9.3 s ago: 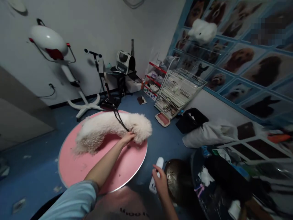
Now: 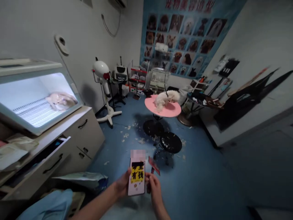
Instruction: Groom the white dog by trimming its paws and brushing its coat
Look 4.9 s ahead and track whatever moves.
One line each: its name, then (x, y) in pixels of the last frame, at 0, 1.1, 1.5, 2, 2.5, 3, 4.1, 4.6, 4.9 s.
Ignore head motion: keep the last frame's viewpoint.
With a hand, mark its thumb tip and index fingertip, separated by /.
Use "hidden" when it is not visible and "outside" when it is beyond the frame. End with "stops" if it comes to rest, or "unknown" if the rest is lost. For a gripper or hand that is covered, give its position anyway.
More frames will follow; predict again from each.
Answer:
smartphone: (137, 176) (186, 127) (202, 130) (221, 129) (219, 122) (212, 109) (201, 102) (198, 100) (200, 99)
red slicker brush: (153, 167) (194, 128) (207, 123) (226, 127) (225, 119) (215, 104) (198, 97) (199, 96) (200, 95)
left hand: (130, 169)/(144, 172) (182, 121)/(192, 126) (196, 124)/(204, 129) (215, 123)/(225, 127) (214, 118)/(222, 121) (208, 106)/(211, 109) (198, 100)/(200, 101) (197, 99)/(199, 100) (198, 98)/(201, 98)
right hand: (152, 175)/(147, 172) (187, 133)/(191, 129) (206, 128)/(203, 125) (226, 136)/(224, 128) (224, 123)/(221, 120) (213, 107)/(212, 106) (200, 99)/(197, 100) (199, 98)/(197, 98) (200, 96)/(199, 97)

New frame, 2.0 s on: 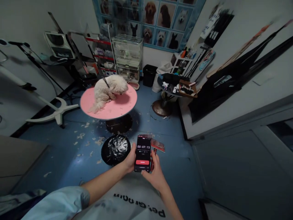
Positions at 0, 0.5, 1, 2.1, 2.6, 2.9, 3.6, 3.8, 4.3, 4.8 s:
smartphone: (143, 154) (157, 133) (162, 106) (158, 92) (155, 88) (159, 85) (168, 81) (169, 81) (165, 79) (162, 77)
red slicker brush: (157, 147) (168, 127) (170, 96) (157, 83) (159, 80) (163, 79) (170, 75) (172, 75) (170, 77) (168, 76)
left hand: (136, 143)/(151, 150) (151, 125)/(163, 130) (158, 100)/(164, 105) (153, 88)/(158, 90) (154, 85)/(157, 87) (158, 83)/(161, 84) (166, 78)/(169, 79) (166, 78)/(170, 80) (162, 77)/(166, 78) (158, 75)/(164, 75)
right hand: (145, 169)/(153, 150) (162, 136)/(163, 129) (165, 101)/(165, 100) (158, 85)/(156, 87) (158, 83)/(157, 84) (162, 81)/(161, 82) (169, 76)/(168, 78) (171, 76)/(169, 78) (168, 79)/(167, 78) unknown

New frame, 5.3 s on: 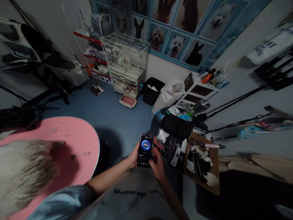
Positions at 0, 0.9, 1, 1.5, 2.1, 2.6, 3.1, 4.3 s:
smartphone: (145, 151) (147, 153) (147, 153) (147, 153) (147, 155) (146, 161) stops
red slicker brush: (158, 144) (161, 146) (161, 146) (161, 148) (161, 150) (165, 151) (165, 151) (158, 150)
left hand: (140, 142)/(151, 147) (142, 144)/(153, 150) (142, 144)/(153, 151) (141, 144)/(153, 148) (142, 146)/(153, 152) (143, 152)/(151, 155) (139, 153)/(150, 153) (139, 154)/(150, 159)
right hand: (150, 160)/(154, 147) (152, 162)/(157, 148) (152, 161)/(157, 149) (151, 165)/(157, 150) (151, 166)/(157, 151) (156, 163)/(161, 152) (157, 164)/(161, 153) (145, 170)/(154, 152)

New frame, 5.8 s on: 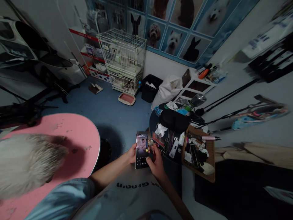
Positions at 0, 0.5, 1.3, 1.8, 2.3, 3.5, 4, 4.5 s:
left hand: (138, 144)/(148, 147) (138, 143)/(149, 148) (139, 143)/(149, 148) (138, 140)/(150, 148) (140, 139)/(149, 143) (145, 144)/(149, 145) stops

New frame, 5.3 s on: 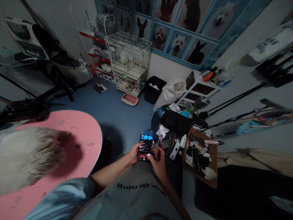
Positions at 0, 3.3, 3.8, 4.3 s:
smartphone: (145, 147) (156, 128) stops
red slicker brush: (160, 146) (129, 150) (83, 157) (83, 142)
fluffy white dog: (27, 158) (27, 158) (27, 158) (20, 142)
left hand: (143, 144)/(151, 145) (131, 147)/(135, 149) unknown
right hand: (151, 155)/(156, 148) (131, 151)/(130, 141) (90, 164)/(86, 156) (80, 141)/(84, 140)

